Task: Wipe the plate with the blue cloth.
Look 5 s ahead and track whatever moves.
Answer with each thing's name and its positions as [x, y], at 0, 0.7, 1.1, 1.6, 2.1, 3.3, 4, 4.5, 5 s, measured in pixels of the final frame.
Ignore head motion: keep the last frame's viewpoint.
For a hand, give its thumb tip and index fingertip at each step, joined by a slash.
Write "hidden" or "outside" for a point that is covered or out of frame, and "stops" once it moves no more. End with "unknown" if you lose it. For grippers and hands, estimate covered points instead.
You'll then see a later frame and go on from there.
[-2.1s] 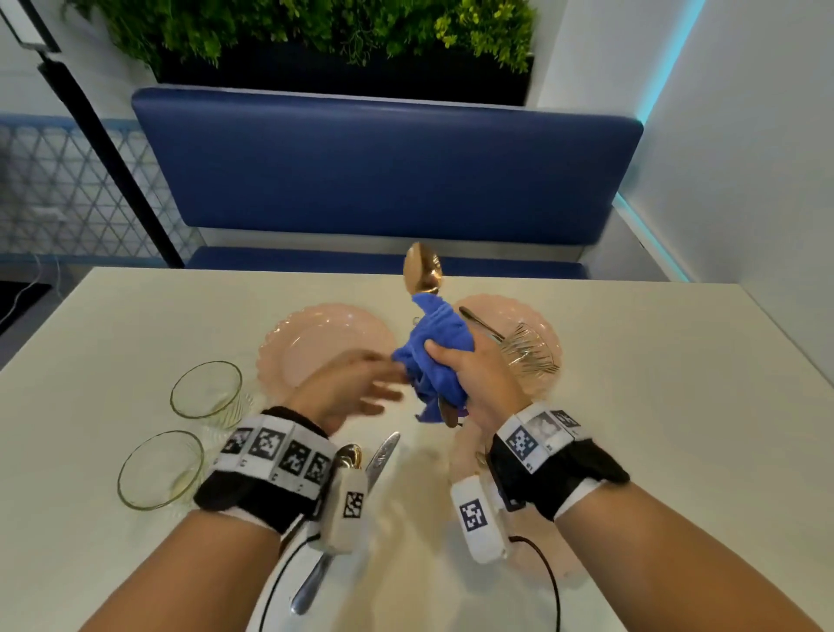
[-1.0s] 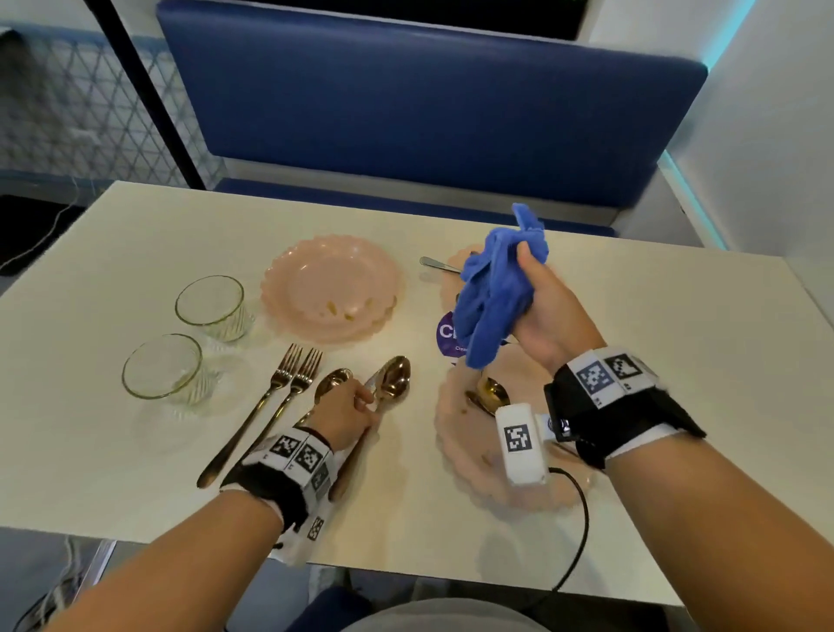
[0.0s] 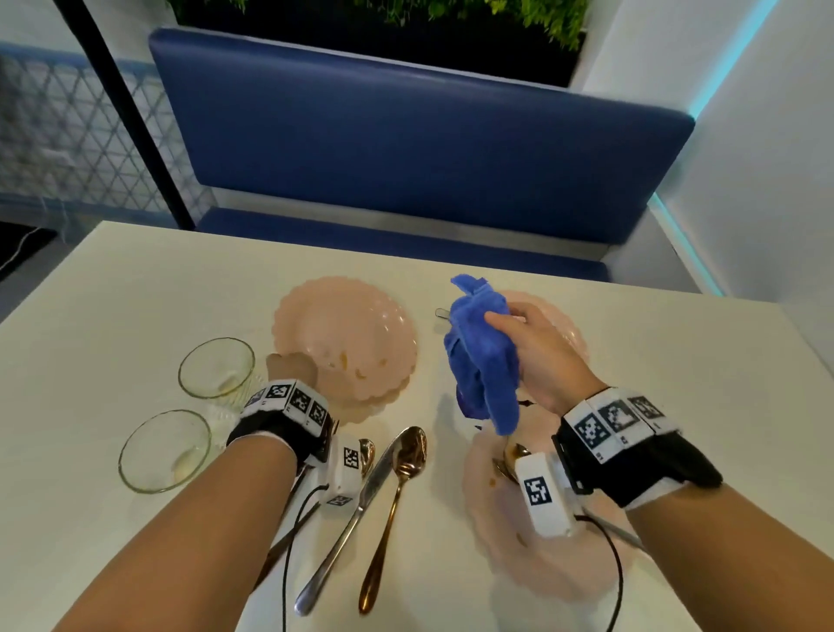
blue cloth: [481, 354] [441, 359] [521, 274] [588, 365] [666, 356] [789, 431] [699, 396] [566, 334] [460, 344]
pink scalloped plate: [344, 341] [447, 324] [563, 332] [622, 327] [724, 362] [698, 425] stops
ribbed glass cup: [556, 358] [556, 358] [556, 358] [556, 358] [556, 358] [556, 358] [571, 343] [521, 336] [461, 323]
left hand: [303, 357]/[296, 358] [360, 295]/[388, 315] [469, 284]/[506, 305] [540, 277]/[560, 309] [659, 311]/[669, 337] [619, 385]/[602, 367] [598, 384]/[568, 327] [502, 286]/[532, 314] [461, 267]/[451, 304]
right hand: [484, 314]/[476, 316] [436, 410]/[427, 372] [502, 313]/[504, 275] [572, 413]/[567, 363] [648, 387]/[643, 340] [826, 390]/[793, 375] [722, 360]/[676, 357] [550, 376]/[536, 300] [435, 365]/[421, 327]

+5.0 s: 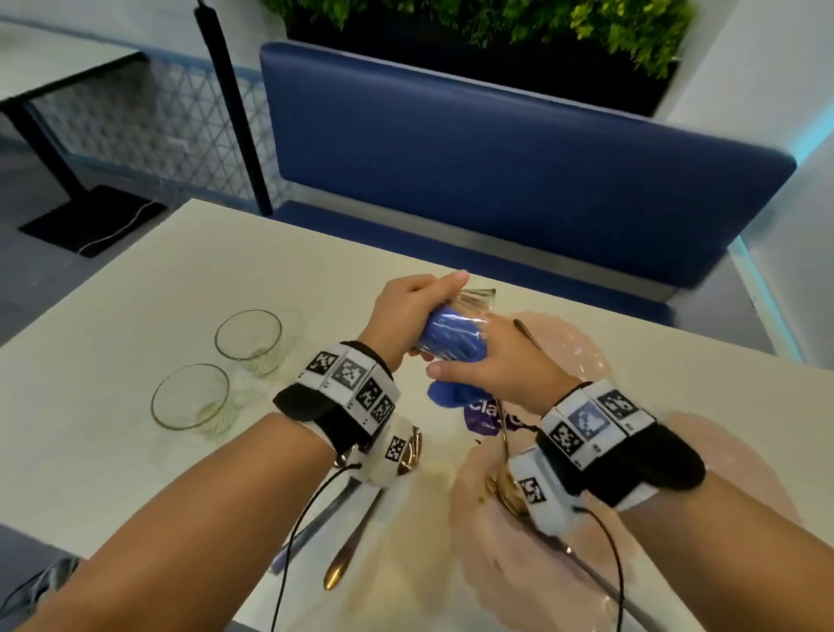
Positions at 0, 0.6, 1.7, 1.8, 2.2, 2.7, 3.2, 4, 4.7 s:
blue cloth: [455, 347] [415, 336] [452, 326] [460, 302] [470, 302] [469, 378] [503, 369] [662, 444] [617, 460]
ribbed glass cup: [457, 326] [423, 314] [409, 333] [410, 320] [425, 289] [396, 278] [335, 328] stops
gold spoon: [506, 456] [506, 456] [506, 456] [506, 456] [506, 456] [506, 456] [506, 456] [506, 456] [560, 416]
left hand: [469, 273]/[453, 307] [416, 267]/[402, 306] [423, 281]/[451, 314] [428, 267]/[460, 297] [450, 275]/[412, 246] [430, 304]/[377, 244] [360, 347]/[305, 299] [498, 398]/[483, 417] [542, 370]/[547, 384]
right hand: [426, 362]/[420, 324] [387, 363]/[385, 301] [413, 325]/[417, 296] [416, 292]/[439, 257] [500, 254]/[476, 241] [460, 315]/[460, 335] [530, 326]/[505, 321] [711, 399]/[653, 383] [642, 409]/[598, 412]

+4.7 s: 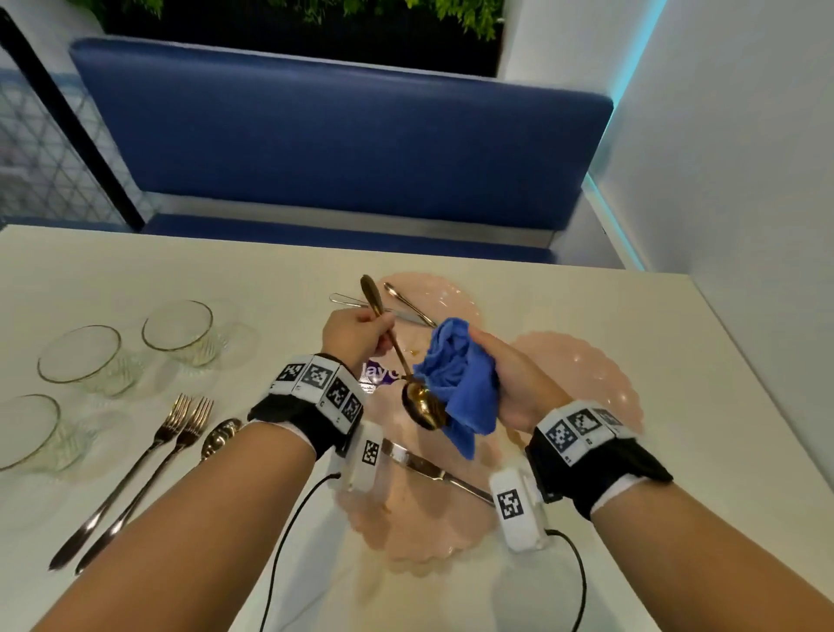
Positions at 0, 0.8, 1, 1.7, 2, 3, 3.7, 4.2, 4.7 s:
blue cloth: [460, 382] [443, 408] [447, 401] [496, 271] [494, 284] hidden [377, 393] [446, 356] [535, 378]
gold spoon: [400, 354] [408, 306] [406, 305] [437, 270] [449, 312] [392, 307] [244, 353] [256, 460] [245, 452]
silver table knife: [443, 476] [443, 476] [443, 476] [443, 476] [443, 476] [443, 476] [443, 476] [443, 476] [471, 494]
left hand: [390, 319]/[393, 331] [410, 268]/[418, 282] [400, 260]/[406, 277] [392, 279]/[388, 313] [423, 325]/[422, 354] [387, 275]/[409, 288] [248, 340]/[256, 332] [287, 482]/[280, 470] [427, 467]/[416, 484]
right hand: [468, 330]/[443, 344] [421, 368]/[407, 358] [435, 360]/[422, 354] [500, 235]/[499, 219] [498, 252]/[513, 245] unknown

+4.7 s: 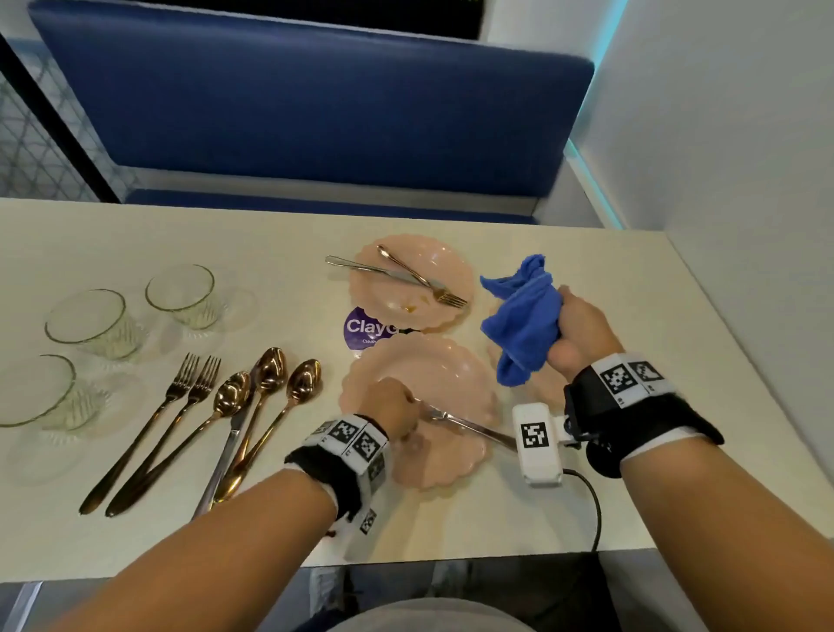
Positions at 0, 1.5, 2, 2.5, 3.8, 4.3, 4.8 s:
blue cloth: [524, 318] [425, 301] [434, 279] [411, 283] [364, 328] [434, 288] [481, 334]
silver table knife: [469, 426] [413, 326] [342, 284] [386, 289] [191, 394] [201, 387] [206, 393]
left hand: [427, 406]/[418, 421] [408, 344]/[409, 363] [350, 311]/[353, 331] [356, 343]/[362, 363] [208, 393]/[208, 396] [223, 380]/[212, 373] [345, 378]/[345, 388]
right hand: [542, 281]/[529, 288] [416, 279]/[414, 278] [450, 247]/[429, 241] [414, 243]/[401, 249] [359, 304]/[354, 287] [444, 245]/[418, 255] [469, 297]/[465, 298]

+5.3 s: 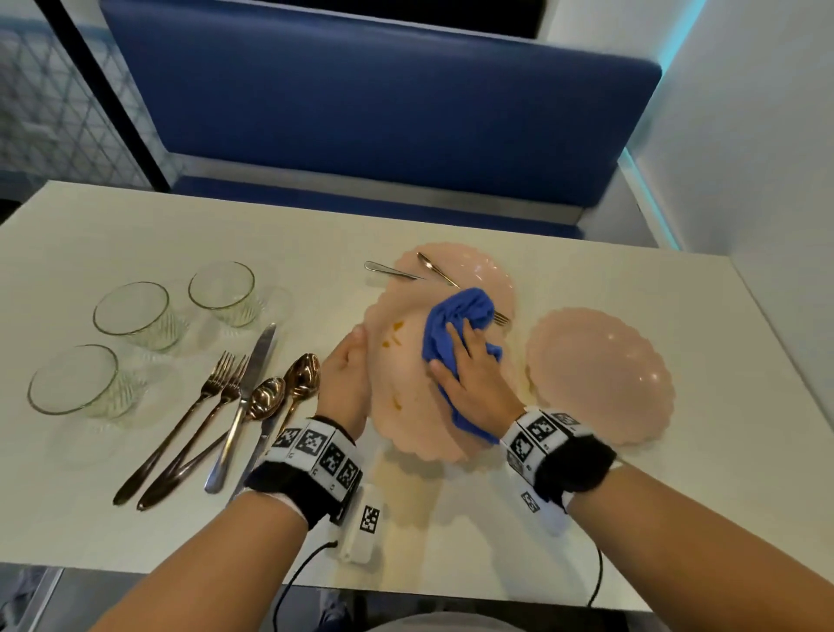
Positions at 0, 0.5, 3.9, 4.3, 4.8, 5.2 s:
blue cloth: [459, 341] [396, 347] [539, 309] [477, 280] [461, 270] [473, 250]
pink scalloped plate: [430, 371] [433, 307] [613, 375] stops
gold fork: [459, 288] hidden [447, 262] [485, 257] [471, 261] [452, 260]
left hand: [356, 324]/[388, 331] [352, 258]/[369, 297] [417, 267]/[418, 274] [453, 287]/[465, 298] [434, 300]/[451, 309] [420, 275]/[438, 285]
right hand: [430, 361]/[446, 320] [388, 386]/[388, 339] [550, 356]/[522, 343] [497, 249]/[477, 259] [475, 249]/[466, 253] [495, 212]/[483, 233]

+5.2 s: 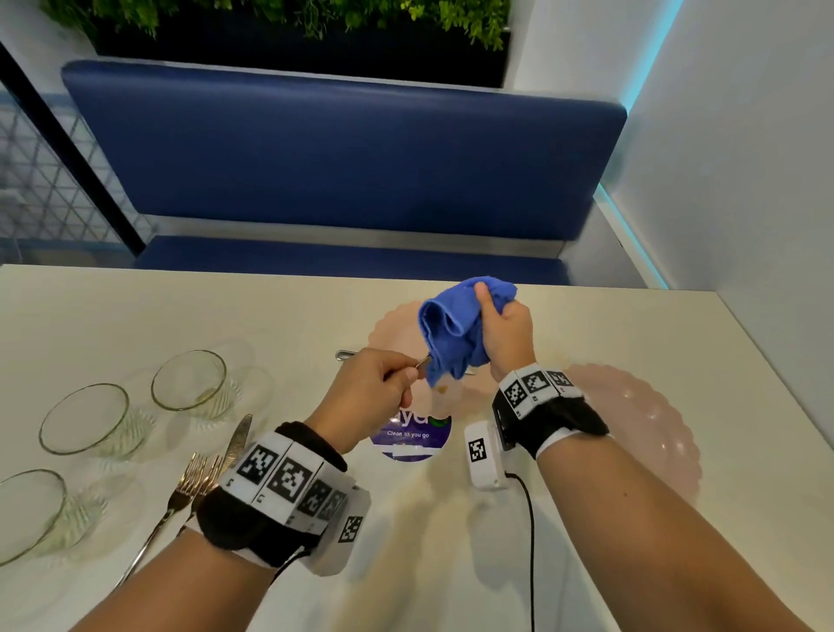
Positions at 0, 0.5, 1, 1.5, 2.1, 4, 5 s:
blue cloth: [461, 324] [453, 312] [466, 303] [402, 356] [341, 463] [479, 385] [490, 361]
gold fork: [440, 352] [446, 331] [469, 333] [425, 326] [270, 369] hidden hidden
silver table knife: [371, 357] [371, 357] [371, 357] [371, 357] [371, 357] [417, 360] [413, 366]
left hand: [407, 364]/[426, 372] [421, 372]/[445, 373] [432, 378]/[454, 385] [393, 379]/[383, 378] [265, 358]/[279, 358] [396, 378]/[394, 387] [390, 389]/[387, 409]
right hand: [481, 283]/[470, 306] [502, 279]/[462, 280] [485, 287]/[481, 285] [411, 338]/[404, 330] [323, 441]/[328, 436] [515, 359]/[495, 365] [518, 340]/[494, 351]

